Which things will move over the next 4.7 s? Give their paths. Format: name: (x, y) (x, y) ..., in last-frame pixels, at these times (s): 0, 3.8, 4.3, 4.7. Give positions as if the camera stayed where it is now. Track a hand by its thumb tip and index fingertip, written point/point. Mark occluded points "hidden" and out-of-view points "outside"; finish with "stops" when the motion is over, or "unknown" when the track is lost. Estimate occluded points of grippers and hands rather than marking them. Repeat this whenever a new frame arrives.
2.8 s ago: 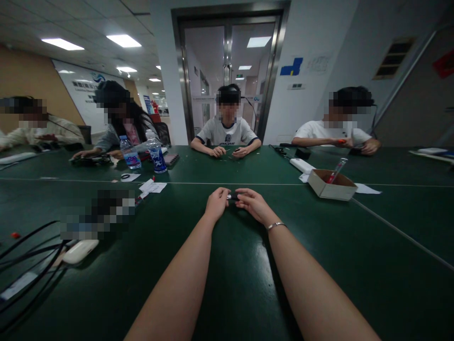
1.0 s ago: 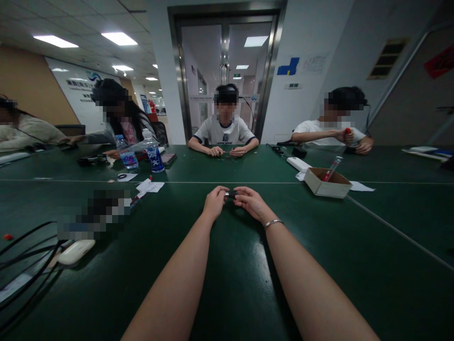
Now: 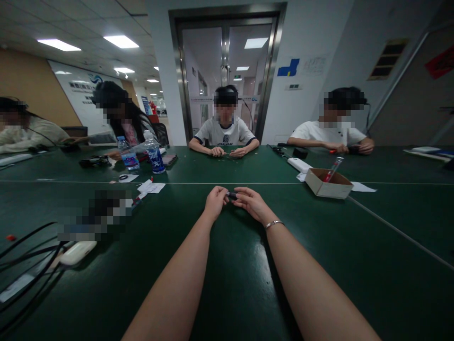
left hand: (226, 190)/(227, 193) (181, 215)/(180, 204) (227, 198)/(227, 197) (226, 197)/(226, 196)
right hand: (235, 195)/(236, 190) (223, 207)/(223, 203) (225, 205)/(226, 202) (232, 200)/(230, 194)

